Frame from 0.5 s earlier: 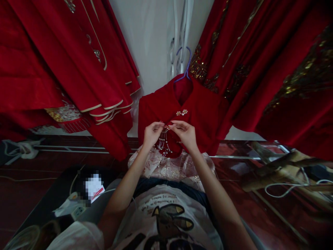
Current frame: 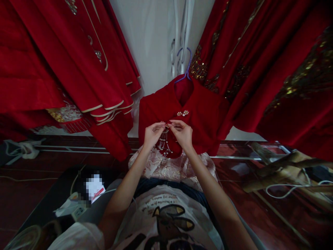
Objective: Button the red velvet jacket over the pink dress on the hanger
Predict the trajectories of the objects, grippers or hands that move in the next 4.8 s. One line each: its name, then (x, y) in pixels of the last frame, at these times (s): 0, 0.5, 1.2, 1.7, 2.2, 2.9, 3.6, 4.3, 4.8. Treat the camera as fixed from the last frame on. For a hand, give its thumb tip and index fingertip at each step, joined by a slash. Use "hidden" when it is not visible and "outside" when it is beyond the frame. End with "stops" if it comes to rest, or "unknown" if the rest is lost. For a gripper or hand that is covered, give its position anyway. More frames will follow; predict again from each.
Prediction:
left hand: (166, 126)/(165, 124) (165, 128)/(166, 126) (166, 130)/(166, 127) (171, 149)/(171, 141) (177, 151)/(178, 141) (184, 149)/(181, 139) (177, 138)/(177, 137) (177, 146)/(176, 141) (178, 143)/(176, 141)
right hand: (170, 125)/(170, 121) (169, 125)/(169, 122) (169, 126)/(168, 123) (177, 145)/(178, 140) (188, 139)/(188, 138) (195, 137)/(196, 137) (195, 137)/(195, 137) (182, 142)/(183, 141) (180, 141)/(180, 140)

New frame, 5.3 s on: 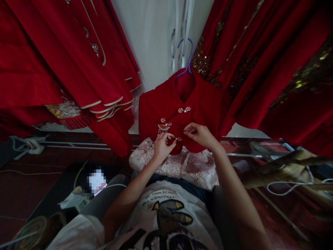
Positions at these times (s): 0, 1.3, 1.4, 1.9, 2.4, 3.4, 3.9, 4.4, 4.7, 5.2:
red velvet jacket: (180, 117) (180, 116) (181, 116) (181, 116) (182, 117) (184, 117) (182, 89) (185, 90) (183, 98) (172, 110)
pink brocade dress: (176, 165) (176, 165) (176, 165) (176, 165) (176, 165) (176, 165) (176, 165) (176, 165) (178, 145) (178, 144)
left hand: (175, 140)/(174, 137) (175, 141)/(176, 141) (176, 141)/(176, 141) (167, 125)/(167, 123) (176, 119)/(177, 120) (184, 113)/(184, 112) unknown
right hand: (185, 133)/(185, 131) (179, 141)/(180, 139) (179, 142)/(180, 139) (184, 146)/(185, 142) (186, 149)/(185, 144) (197, 112)/(193, 106) (199, 101)/(216, 97) (222, 86)/(226, 88) (224, 84)/(236, 95) (229, 95)/(224, 98)

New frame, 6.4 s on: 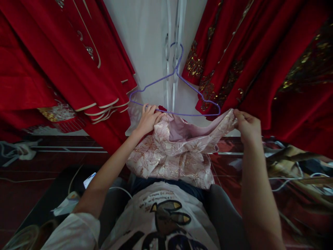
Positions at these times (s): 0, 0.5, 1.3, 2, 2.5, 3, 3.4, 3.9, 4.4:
red velvet jacket: (162, 109) (162, 109) (162, 109) (162, 109) (141, 132) (123, 116) (135, 113) (149, 113) (145, 109)
pink brocade dress: (174, 153) (175, 152) (171, 146) (172, 145) (172, 144) (173, 144) (172, 146) (172, 165) (172, 165)
left hand: (163, 116)/(162, 116) (164, 119)/(163, 119) (127, 107)/(130, 110) (134, 97)/(142, 100) (152, 122)/(151, 123) (137, 88)/(138, 94) (158, 70)/(156, 78) (168, 85)/(162, 90) (159, 82)/(159, 86)
right hand: (233, 112)/(231, 113) (222, 100)/(219, 102) (213, 89)/(211, 90) (212, 91)/(209, 93) (211, 91)/(209, 93) (210, 90)/(209, 93) (210, 91)/(210, 94) (188, 86)/(187, 94) (179, 78)/(181, 91)

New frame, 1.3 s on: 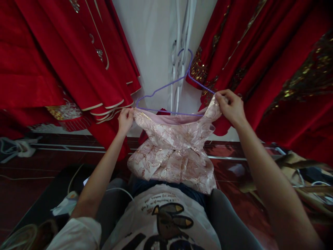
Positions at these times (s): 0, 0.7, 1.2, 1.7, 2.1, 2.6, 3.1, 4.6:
red velvet jacket: (163, 112) (163, 112) (146, 135) (132, 120) (145, 116) (159, 117) (157, 113) (178, 106)
pink brocade dress: (174, 149) (176, 147) (176, 147) (176, 147) (176, 148) (176, 168) stops
left hand: (132, 109)/(134, 112) (140, 99)/(147, 102) (155, 124)/(154, 125) (143, 90)/(143, 96) (165, 74)/(162, 82) (174, 89)/(168, 93) (165, 86)/(165, 90) (167, 106)/(166, 106)
right hand: (218, 95)/(215, 95) (217, 96)/(214, 98) (216, 96)/(214, 98) (215, 96)/(214, 98) (215, 97)/(215, 99) (193, 91)/(191, 98) (185, 82)/(185, 94) (230, 111)/(227, 105)

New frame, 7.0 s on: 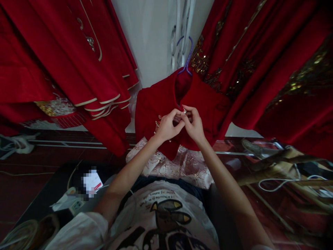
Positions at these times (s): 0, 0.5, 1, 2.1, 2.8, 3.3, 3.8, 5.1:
red velvet jacket: (179, 110) (181, 116) stops
left hand: (183, 120)/(185, 118) (178, 120)/(185, 116) (163, 124)/(159, 119) (164, 123)/(164, 119) (164, 123)/(164, 119) (164, 127)/(162, 123) (159, 141)/(159, 138) (172, 148)/(171, 140)
right hand: (183, 114)/(182, 106) (201, 128)/(199, 116) (192, 136)/(192, 127) (168, 121)/(166, 116) (166, 122)/(167, 116) (168, 124)/(167, 119) (172, 137)/(170, 135) (176, 141)/(175, 138)

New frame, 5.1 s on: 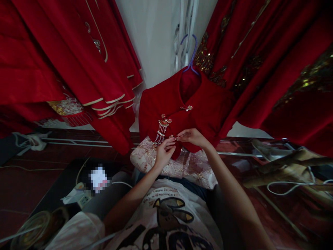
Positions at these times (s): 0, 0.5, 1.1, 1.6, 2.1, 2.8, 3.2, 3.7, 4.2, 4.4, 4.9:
left hand: (175, 147)/(174, 139) (174, 144)/(175, 137) (174, 138)/(175, 135) (175, 140)/(175, 136) (175, 140)/(175, 137) (175, 139)/(176, 136) (177, 140)/(177, 140) (166, 122)/(168, 117) (169, 122)/(169, 121) (174, 119)/(176, 117) (188, 109)/(190, 106)
right hand: (179, 140)/(178, 137) (177, 139)/(176, 136) (181, 139)/(180, 136) (178, 137)/(178, 134) (178, 137)/(177, 135) (180, 139)/(180, 136) (180, 140)/(179, 138) (185, 141)/(184, 139) (186, 141)/(184, 139) (186, 142)/(185, 137) (188, 138)/(186, 132)

